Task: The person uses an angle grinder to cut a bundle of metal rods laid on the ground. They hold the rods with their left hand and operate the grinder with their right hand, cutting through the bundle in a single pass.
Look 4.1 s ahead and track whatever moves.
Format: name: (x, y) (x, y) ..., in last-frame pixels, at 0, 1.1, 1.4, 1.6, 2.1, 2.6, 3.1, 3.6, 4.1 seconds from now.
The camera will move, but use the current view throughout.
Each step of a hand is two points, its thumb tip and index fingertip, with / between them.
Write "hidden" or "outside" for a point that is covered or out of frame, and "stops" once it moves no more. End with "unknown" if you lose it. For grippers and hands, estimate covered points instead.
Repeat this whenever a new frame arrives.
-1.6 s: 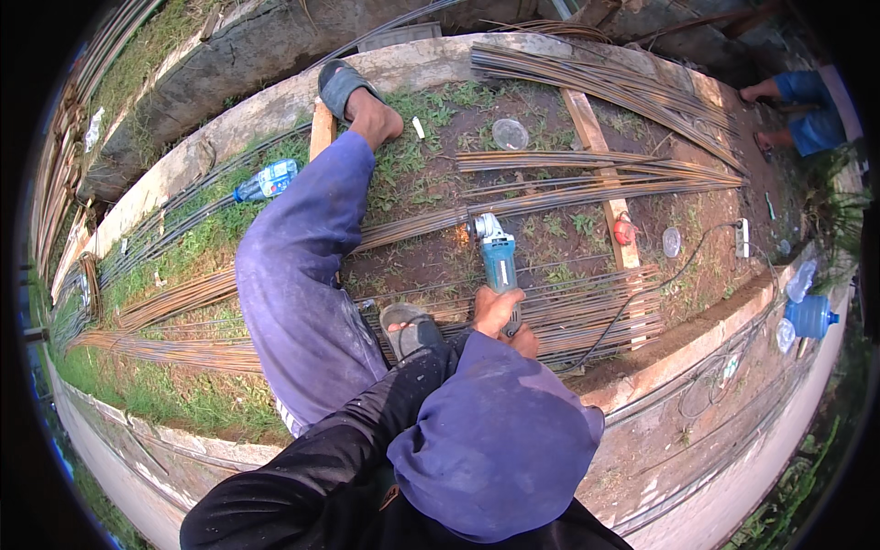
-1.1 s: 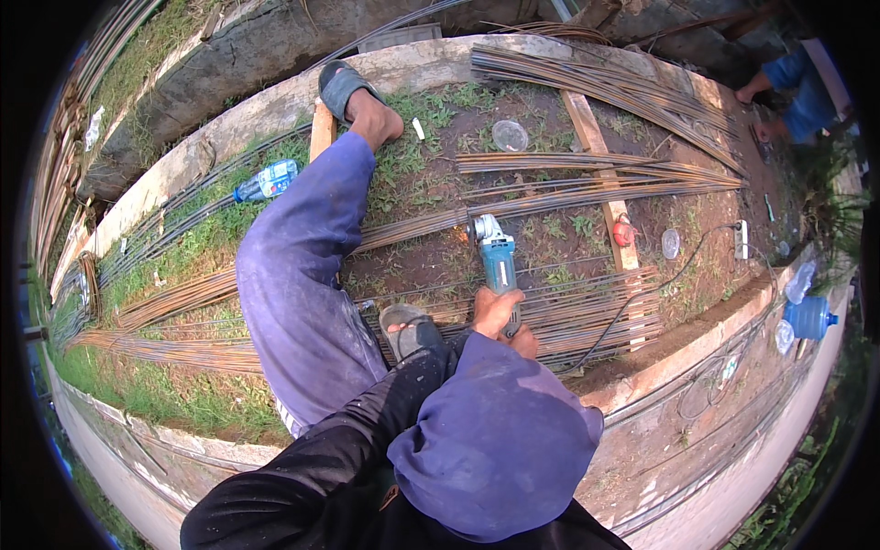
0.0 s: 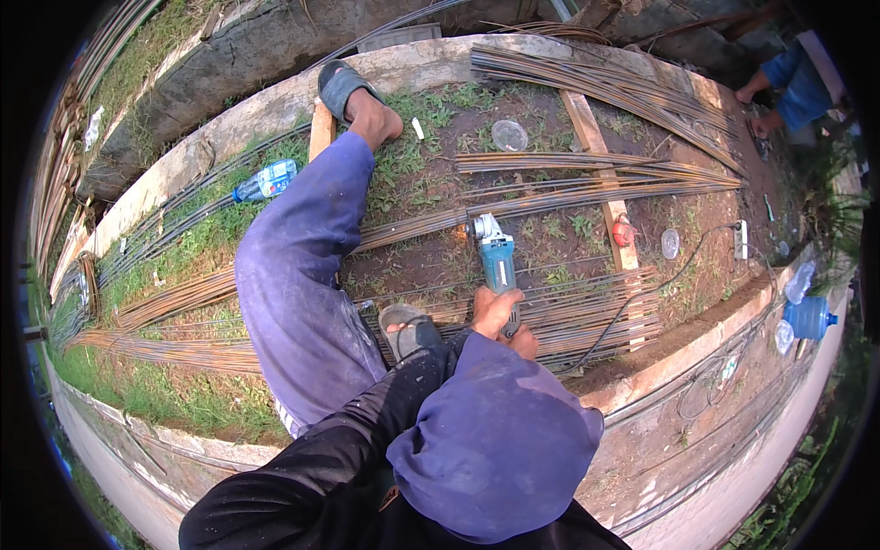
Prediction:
teal angle grinder: (498, 264) (496, 265) (509, 276) (531, 289) (523, 300) (535, 296) (556, 317) stops
bundle of long metal rods: (406, 228) (406, 228) (406, 228) (406, 228) (387, 233) (398, 227) stops
left hand: (519, 296)/(515, 298) (517, 296)/(512, 297) (531, 309)/(522, 309) (512, 320)/(498, 309) (436, 234)/(428, 201) (454, 225)/(446, 196) (493, 230)/(500, 216) (501, 240)/(503, 221) (498, 243)/(504, 217)
right hand: (493, 331)/(511, 336) (491, 330)/(509, 334) (494, 340)/(509, 342) (505, 346)/(513, 350) (500, 354)/(505, 359) (509, 347)/(513, 354) (521, 365)/(522, 372) stops

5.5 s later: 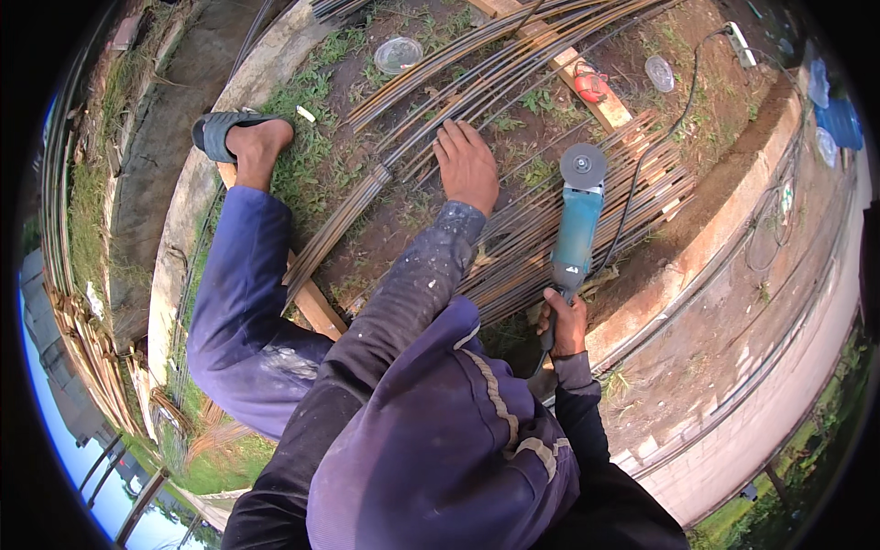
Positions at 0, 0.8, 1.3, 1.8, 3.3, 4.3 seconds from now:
teal angle grinder: (577, 225) (574, 227) (572, 224) (571, 225) hidden (527, 208)
bunch of short metal rods: (509, 77) (508, 75) (480, 92) (485, 100) (524, 21) (482, 52)
left hand: (477, 149)/(459, 120) (480, 143)/(470, 129) (455, 106)/(452, 95) (465, 113)/(458, 88) (494, 41)/(476, 22) (362, 176)/(342, 163)

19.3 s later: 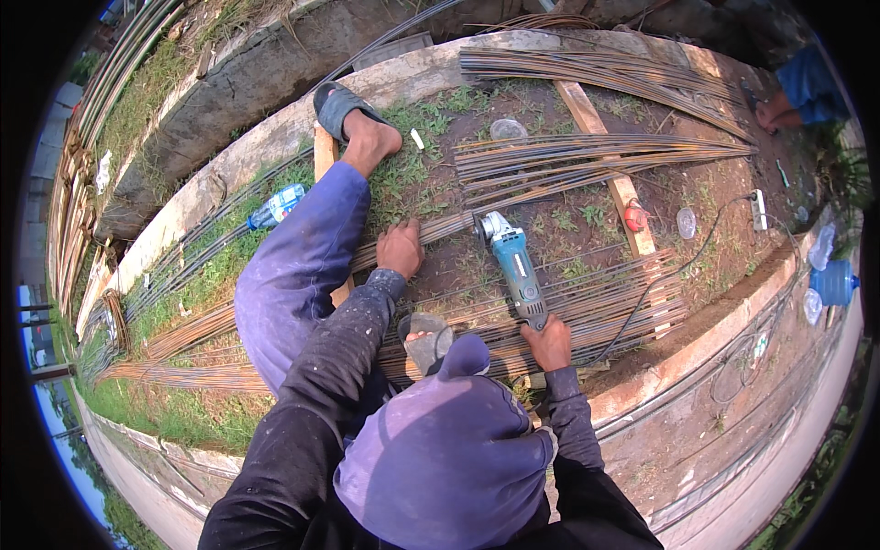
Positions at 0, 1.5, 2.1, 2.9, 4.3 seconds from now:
right hand: (525, 329)/(542, 326) (526, 327)/(542, 325) (521, 328)/(541, 325) (520, 345)/(538, 344) (527, 336)/(542, 332)

